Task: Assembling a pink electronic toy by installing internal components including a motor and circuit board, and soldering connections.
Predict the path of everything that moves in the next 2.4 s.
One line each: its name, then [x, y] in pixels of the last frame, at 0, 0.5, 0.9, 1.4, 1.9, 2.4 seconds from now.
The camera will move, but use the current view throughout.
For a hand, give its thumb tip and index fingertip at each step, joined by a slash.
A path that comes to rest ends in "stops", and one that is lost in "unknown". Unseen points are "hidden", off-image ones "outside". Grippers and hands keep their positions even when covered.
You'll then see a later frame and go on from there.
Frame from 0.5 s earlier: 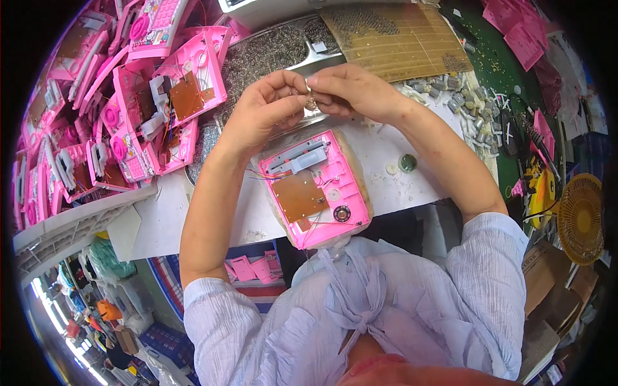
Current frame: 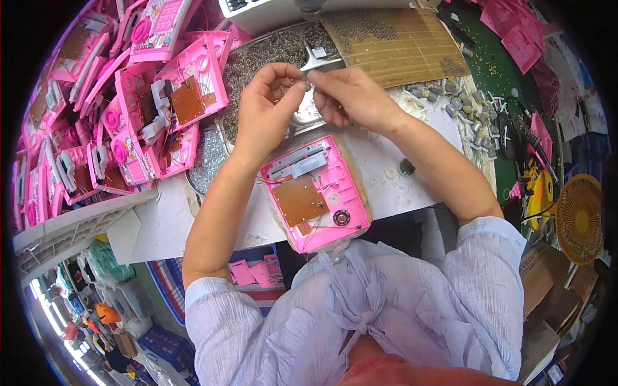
bunch of small metal springs: [281, 92] [293, 120] [282, 106] [271, 105] [286, 124] [285, 119]
left hand: [303, 85]/[299, 73] [311, 96]/[314, 96] [307, 100]/[305, 102] [300, 90]/[297, 85] [296, 98]/[307, 106] [298, 93]/[306, 103]
right hand: [313, 71]/[318, 101] [320, 93]/[325, 86] [311, 75]/[330, 103] [305, 74]/[319, 105] [316, 99]/[317, 84] [308, 92]/[315, 90]

